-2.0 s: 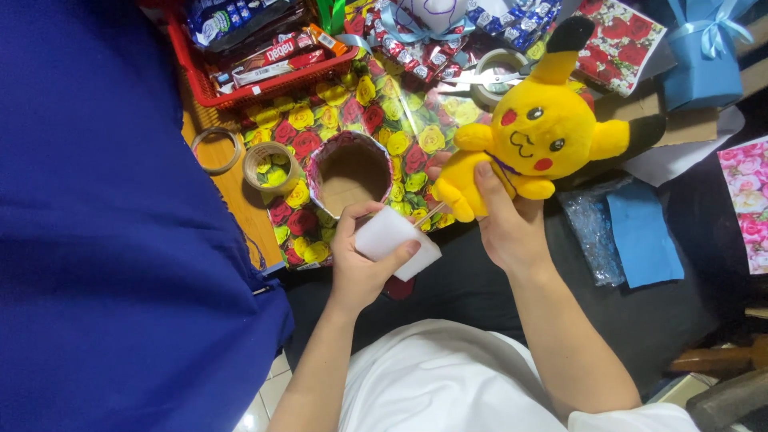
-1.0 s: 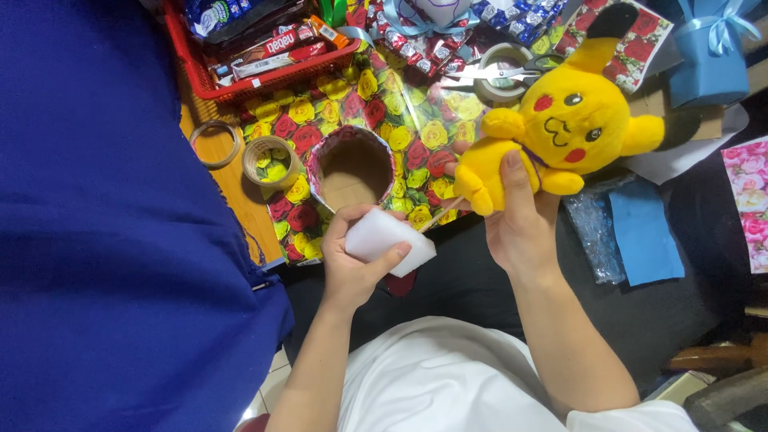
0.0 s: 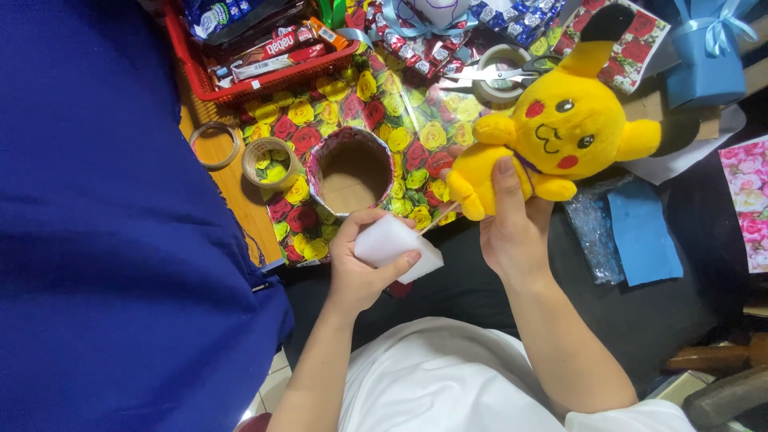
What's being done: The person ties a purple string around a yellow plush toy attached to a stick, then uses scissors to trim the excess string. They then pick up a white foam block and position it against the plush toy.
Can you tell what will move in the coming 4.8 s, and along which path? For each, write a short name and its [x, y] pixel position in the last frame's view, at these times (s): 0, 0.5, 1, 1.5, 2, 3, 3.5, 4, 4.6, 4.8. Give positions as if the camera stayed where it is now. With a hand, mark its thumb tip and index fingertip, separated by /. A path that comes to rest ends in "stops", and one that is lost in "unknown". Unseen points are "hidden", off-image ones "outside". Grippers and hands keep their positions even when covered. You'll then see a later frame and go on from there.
yellow Pikachu plush toy on sticks: [536, 148] [542, 148] [541, 149] [533, 159] [498, 172] [536, 171] [517, 176] [509, 176] [502, 179] [499, 179]
white foam block: [398, 248] [398, 248] [399, 247] [397, 248] [400, 247] [412, 229] [410, 230] [411, 231] [412, 231] [404, 225]
left hand: [421, 260]/[392, 220] [420, 259]/[390, 222] [421, 258]/[391, 221] [421, 257]/[391, 220] [423, 257]/[390, 218] [418, 250]/[398, 224] [416, 252]/[397, 227] [416, 253]/[397, 225] [420, 250]/[401, 224] [406, 246]/[389, 220]
right hand: [503, 155]/[507, 133] [513, 154]/[513, 135] [512, 157]/[515, 138] [492, 167]/[498, 152] [465, 181]/[472, 177] [499, 178]/[508, 158] [488, 182]/[491, 168] [487, 183]/[484, 172] [482, 186]/[475, 176] [475, 194]/[463, 175]

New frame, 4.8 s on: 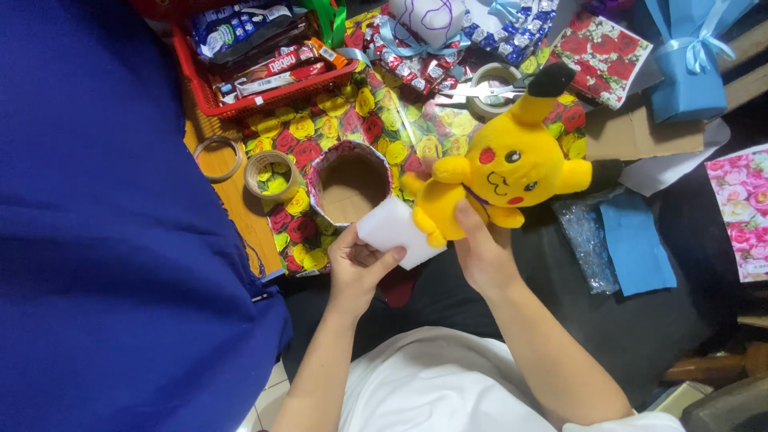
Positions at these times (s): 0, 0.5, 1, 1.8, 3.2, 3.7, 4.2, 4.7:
yellow Pikachu plush toy on sticks: [490, 186] [496, 175] [499, 176] [491, 184] [455, 211] [440, 218] [427, 213] [429, 210]
white foam block: [401, 233] [406, 236] [409, 238] [406, 241] [421, 279] [429, 281] [423, 284] [423, 285]
left hand: [403, 253]/[387, 228] [412, 258]/[393, 234] [416, 258]/[398, 229] [413, 258]/[395, 230] [411, 281]/[414, 239] [422, 282]/[424, 250] [426, 282]/[416, 239] [433, 280]/[421, 233]
right hand: [467, 201]/[456, 183] [529, 169]/[513, 147] [531, 171]/[530, 149] [506, 173]/[520, 156] [463, 197]/[467, 168] [448, 209]/[451, 176] [433, 220]/[441, 170] [432, 208]/[441, 173]

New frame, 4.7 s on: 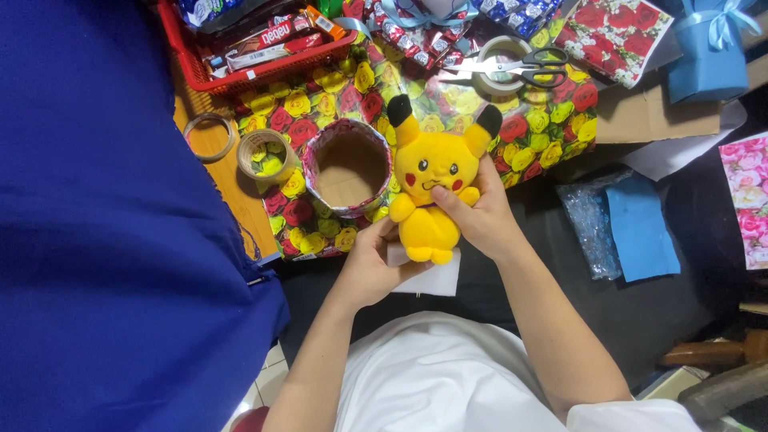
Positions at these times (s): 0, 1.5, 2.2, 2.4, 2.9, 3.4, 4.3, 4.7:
yellow Pikachu plush toy on sticks: [432, 194] [324, 193] [318, 193] [321, 193] [323, 198] [316, 199] [311, 189] [308, 190]
white foam block: [424, 271] [416, 220] [412, 221] [416, 221] [417, 218] [418, 218] [414, 219] [410, 221]
left hand: [434, 266]/[422, 217] [364, 216]/[350, 191] [360, 211]/[341, 189] [364, 216]/[342, 191] [372, 218]/[338, 190] [363, 216]/[330, 194] [354, 211]/[331, 192] [355, 208]/[328, 190]
right hand: [436, 192]/[447, 155] [404, 269]/[451, 176] [401, 264]/[440, 194] [406, 262]/[445, 188] [415, 243]/[443, 185] [417, 245]/[443, 187] [456, 231]/[446, 178] [433, 256]/[444, 177]

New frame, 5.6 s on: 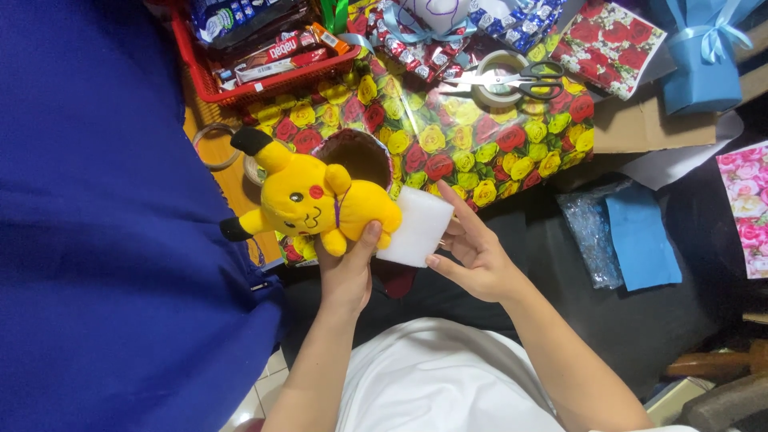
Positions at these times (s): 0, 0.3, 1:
yellow Pikachu plush toy on sticks: [322, 204] [326, 207] [311, 188]
left hand: [380, 224]/[347, 201] [386, 224]/[353, 201] [409, 230]/[364, 197]
right hand: [431, 261]/[446, 181] [433, 256]/[449, 178] [410, 255]/[423, 185]

